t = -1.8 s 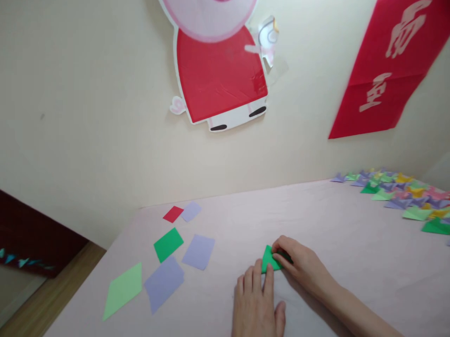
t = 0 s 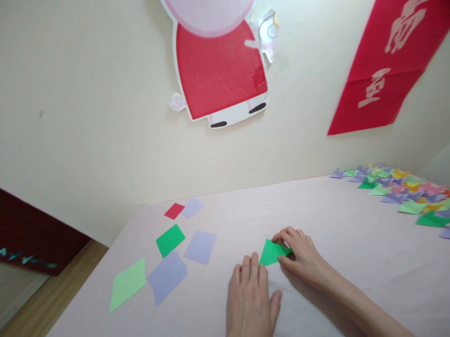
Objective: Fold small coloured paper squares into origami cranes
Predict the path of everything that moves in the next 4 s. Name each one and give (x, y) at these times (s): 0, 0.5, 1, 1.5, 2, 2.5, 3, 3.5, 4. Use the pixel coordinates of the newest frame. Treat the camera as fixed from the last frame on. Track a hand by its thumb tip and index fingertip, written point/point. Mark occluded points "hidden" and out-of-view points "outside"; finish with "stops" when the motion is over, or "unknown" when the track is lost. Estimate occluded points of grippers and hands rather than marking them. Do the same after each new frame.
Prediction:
left hand: (279, 288)/(265, 266) (263, 289)/(258, 264) (270, 302)/(258, 253) (290, 313)/(269, 261) (287, 310)/(272, 265) (290, 308)/(273, 265) (293, 309)/(273, 264) (284, 307)/(272, 264) (286, 306)/(272, 263)
right hand: (286, 256)/(274, 246) (295, 250)/(280, 238) (284, 261)/(275, 267) (276, 248)/(278, 252) (264, 242)/(267, 246) stops

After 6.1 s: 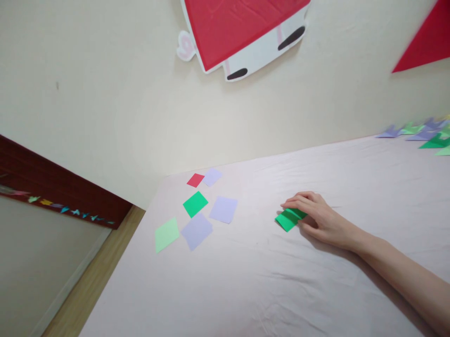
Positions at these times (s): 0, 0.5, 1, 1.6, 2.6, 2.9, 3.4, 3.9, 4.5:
green origami paper: (290, 218) (287, 223) (301, 230) (287, 211) stops
right hand: (306, 222)/(282, 211) (298, 216)/(281, 215) (302, 222)/(292, 227) (298, 213)/(295, 218) (287, 202)/(287, 207) (290, 202)/(286, 205) (290, 203)/(286, 206) (289, 205)/(286, 207) (290, 212)/(285, 207)

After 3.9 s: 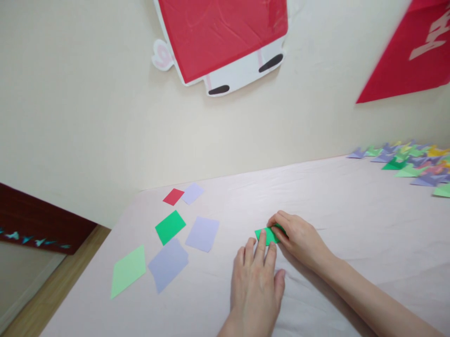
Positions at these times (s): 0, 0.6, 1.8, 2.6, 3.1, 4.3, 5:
left hand: (280, 267)/(274, 243) (283, 270)/(273, 244) (266, 247)/(263, 226) (262, 231)/(252, 228) (275, 242)/(251, 211) (265, 237)/(266, 235) (269, 236)/(268, 239)
right hand: (274, 228)/(270, 230) (275, 236)/(269, 230) (292, 243)/(275, 228) (283, 236)/(279, 227) (283, 232)/(277, 231) (278, 242)/(274, 233) (277, 238)/(279, 242)

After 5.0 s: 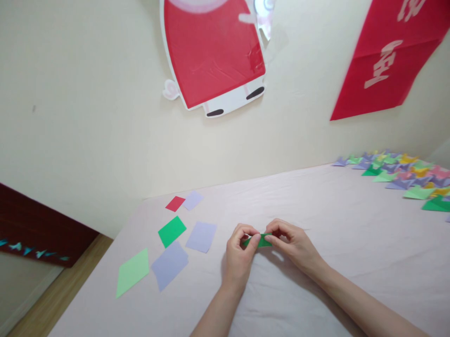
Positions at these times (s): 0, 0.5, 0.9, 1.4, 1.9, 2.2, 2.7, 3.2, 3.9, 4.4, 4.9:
green origami paper: (260, 241) (262, 228) (261, 224) (265, 229) (264, 237) (266, 241) (265, 236) (270, 239) stops
left hand: (259, 235)/(258, 238) (260, 234)/(260, 240) (258, 235)/(259, 246) (257, 239)/(259, 242) (262, 239)/(263, 242) (261, 236)/(262, 243) (270, 240)/(266, 240) (267, 239)/(268, 248) (267, 261)/(275, 257) (264, 267)/(276, 250) (266, 268)/(274, 252)
right hand: (266, 236)/(268, 240) (273, 230)/(275, 237) (266, 241)/(265, 246) (270, 235)/(262, 236) (268, 236)/(269, 241) (266, 237)/(271, 239) (267, 232)/(271, 236) (266, 231)/(270, 239) (270, 230)/(264, 227) (285, 247)/(275, 244) (277, 237)/(275, 245)

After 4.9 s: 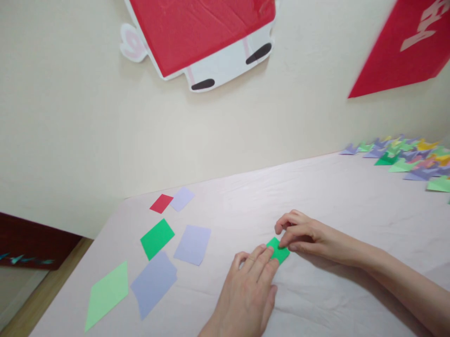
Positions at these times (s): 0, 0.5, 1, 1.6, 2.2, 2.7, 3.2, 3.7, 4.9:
green origami paper: (278, 250) (276, 250) (276, 250) (275, 250) (275, 250) (276, 250) (276, 250) (277, 256) (268, 273)
left hand: (273, 285)/(282, 264) (272, 283)/(281, 271) (274, 283)/(284, 266) (276, 284)/(285, 268) (279, 283)/(285, 265) (277, 280)/(285, 263) (275, 280)/(284, 266) (276, 291)/(283, 265) (265, 291)/(269, 283)
right hand: (285, 246)/(283, 255) (278, 246)/(284, 253) (277, 243)/(281, 248) (274, 242)/(281, 249) (276, 242)/(280, 249) (281, 249)/(278, 245) (290, 241)/(278, 238) (286, 259)/(272, 239) (280, 277)/(276, 284)

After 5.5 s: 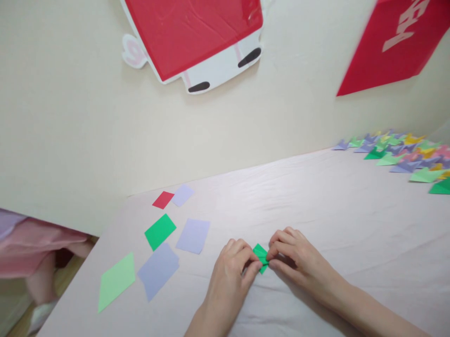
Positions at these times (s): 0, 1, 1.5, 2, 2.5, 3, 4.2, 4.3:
left hand: (257, 261)/(259, 270) (250, 256)/(256, 257) stops
right hand: (269, 259)/(269, 266) (267, 250)/(270, 259) (267, 255)/(267, 261) (275, 253)/(271, 258) (266, 256)/(265, 258) (270, 255)/(264, 258) (276, 257)/(264, 257) (275, 256)/(265, 258)

